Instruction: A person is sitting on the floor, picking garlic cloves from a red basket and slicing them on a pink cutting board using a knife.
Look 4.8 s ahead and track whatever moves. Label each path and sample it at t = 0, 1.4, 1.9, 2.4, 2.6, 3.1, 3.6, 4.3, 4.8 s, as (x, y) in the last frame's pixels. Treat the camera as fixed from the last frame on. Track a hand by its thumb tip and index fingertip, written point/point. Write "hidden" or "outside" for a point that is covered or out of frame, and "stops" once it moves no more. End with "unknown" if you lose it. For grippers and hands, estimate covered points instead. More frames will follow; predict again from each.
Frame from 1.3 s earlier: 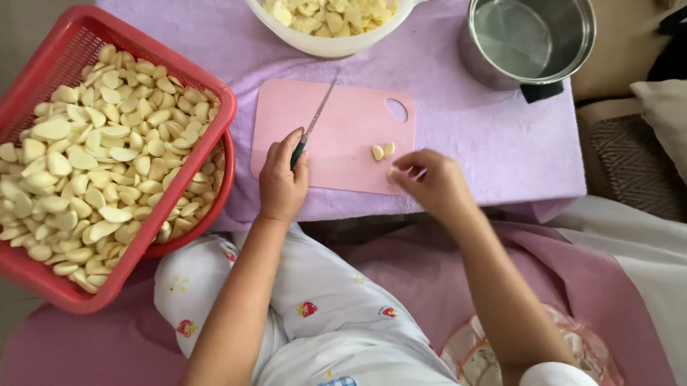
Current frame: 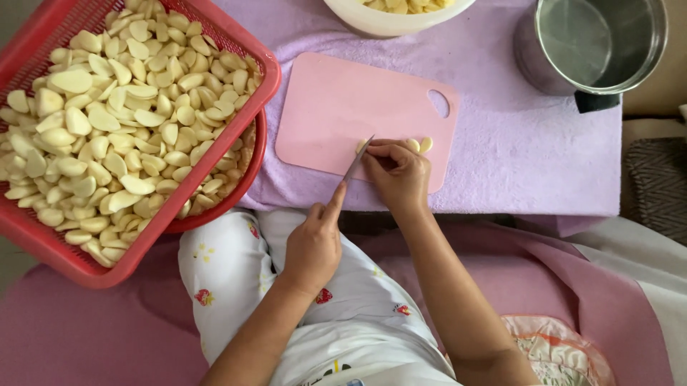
left hand: (330, 222)/(343, 184) (327, 211)/(343, 173) (325, 221)/(344, 182) (333, 193)/(348, 160) (331, 205)/(346, 173) (325, 209)/(344, 174) (328, 211)/(346, 180) (332, 195)/(348, 164) (322, 215)/(341, 183)

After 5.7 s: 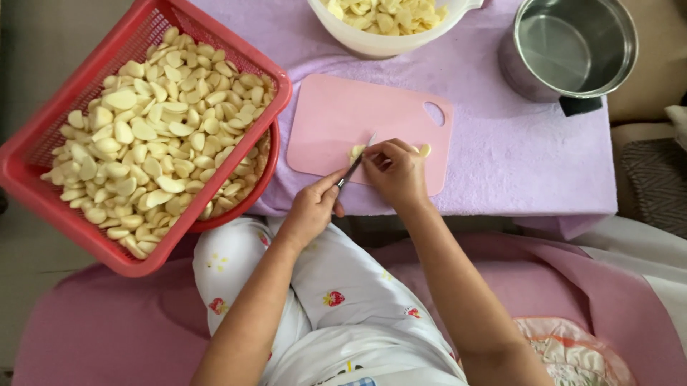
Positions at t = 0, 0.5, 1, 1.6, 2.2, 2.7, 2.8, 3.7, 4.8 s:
small knife with dark handle: (351, 170) (348, 177) (350, 170) (362, 171) (364, 173) (365, 174) (362, 178) (360, 181) (354, 179)
peeled garlic clove: (414, 149) (413, 152) (412, 155) (374, 158) (375, 158) (375, 158) (375, 157) (375, 156) (371, 152)
left hand: (334, 188)/(347, 169) (337, 191)/(349, 171) (334, 195)/(346, 171) (345, 205)/(356, 177) (341, 210)/(356, 183) (343, 210)/(358, 183) (337, 216)/(353, 189) (336, 215)/(352, 189) (338, 204)/(353, 179)
right hand: (365, 160)/(365, 151) (310, 117)/(315, 86) (414, 162)/(411, 150) (376, 165)/(379, 157) (376, 164)/(380, 159) (377, 164)/(382, 159) (377, 165)/(381, 160) (374, 164)/(381, 160) (373, 161)/(378, 155)

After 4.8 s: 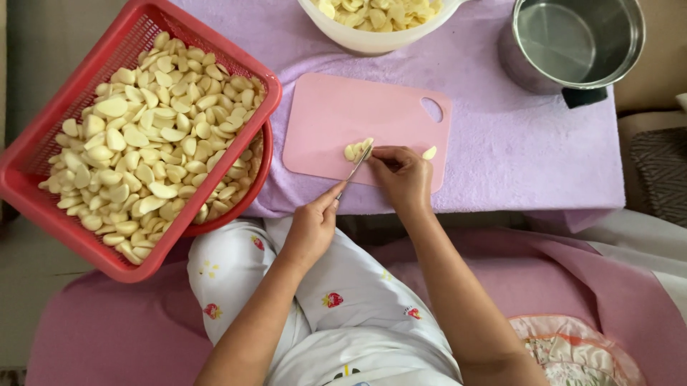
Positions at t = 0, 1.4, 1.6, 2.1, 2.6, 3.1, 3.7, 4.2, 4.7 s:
small knife with dark handle: (350, 178) (356, 172) (359, 165) (350, 176) (352, 174) (356, 173) (359, 168) (353, 179) (353, 181)
left hand: (334, 203)/(349, 178) (341, 195)/(355, 170) (346, 190)/(360, 166) (334, 201)/(346, 181) (337, 204)/(348, 180) (341, 203)/(354, 179) (347, 195)/(358, 169) (342, 208)/(353, 183) (339, 213)/(351, 190)

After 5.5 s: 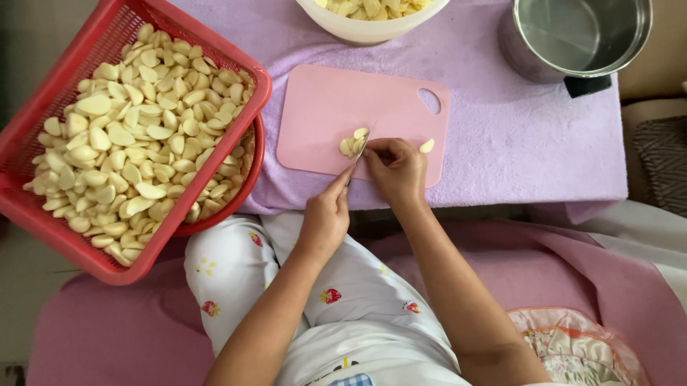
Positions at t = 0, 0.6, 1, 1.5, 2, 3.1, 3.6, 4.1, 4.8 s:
small knife with dark handle: (353, 167) (355, 166) (353, 168) (353, 162) (349, 168) (337, 66) (321, 183) (338, 191) (341, 119)
peeled garlic clove: (360, 146) (358, 147) (358, 147) (340, 149) (347, 145) hidden hidden hidden hidden
left hand: (344, 191)/(354, 165) (339, 201)/(351, 172) (341, 197)/(350, 172) (345, 193)/(353, 165) (335, 201)/(338, 172) (318, 122)/(310, 86) (305, 210)/(315, 203) (323, 214)/(334, 206) (324, 159)/(337, 147)
right hand: (367, 152)/(369, 145) (360, 159)/(365, 153) (368, 161)/(367, 141) (344, 130)/(345, 114) (358, 144)/(344, 134) outside (373, 118)/(373, 105) (354, 169)/(345, 157) outside

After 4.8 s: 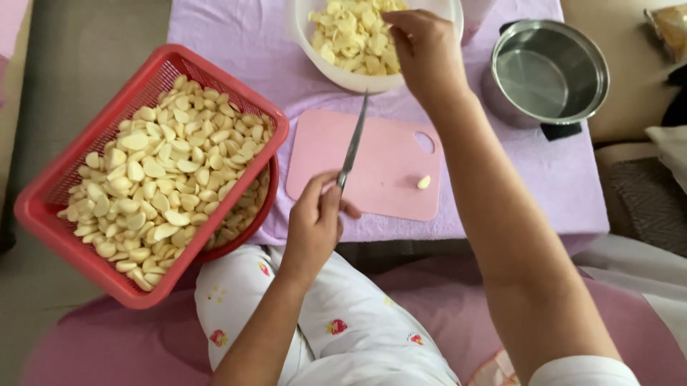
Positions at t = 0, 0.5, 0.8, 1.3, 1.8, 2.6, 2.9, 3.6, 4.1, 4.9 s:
small knife with dark handle: (351, 153) (329, 196) (357, 208) (353, 209) (340, 208) (334, 204) (339, 204) (343, 206) (349, 194) (343, 196)
peeled garlic clove: (424, 182) (424, 182) (410, 181) (368, 182) (359, 180) (349, 182) (356, 177) stops
left hand: (336, 188)/(347, 178) (325, 225)/(325, 210) (348, 234)/(347, 216) (341, 233)/(345, 214) (331, 233)/(334, 217) (323, 227)/(327, 209) (326, 234)/(332, 214) (330, 236)/(338, 215) (334, 223)/(342, 204) (328, 224)/(336, 203)
right hand: (398, 30)/(384, 14) (427, 148)/(428, 138) (415, 187)/(417, 176) (375, 189)/(376, 178) (361, 187)/(361, 179) (354, 191)/(351, 184) (363, 186)/(365, 179) (360, 186)/(364, 178) (359, 186)/(363, 177) (358, 186)/(378, 171)

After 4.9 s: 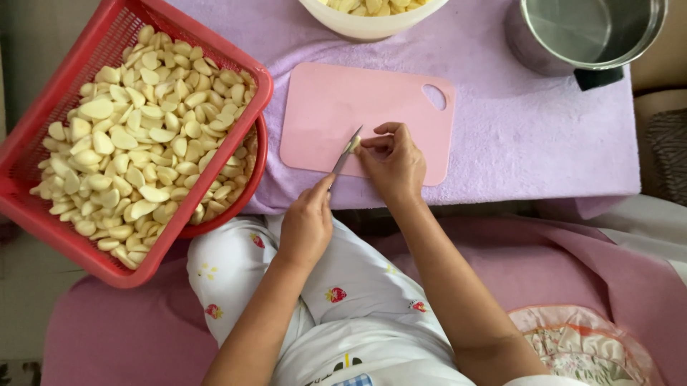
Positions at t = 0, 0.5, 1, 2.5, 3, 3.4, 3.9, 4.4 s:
left hand: (325, 195)/(334, 173) (326, 204)/(336, 182) (333, 190)/(341, 166) (323, 198)/(331, 175) (324, 207)/(334, 185) (331, 193)/(339, 171) (324, 197)/(333, 176) (322, 209)/(332, 188)

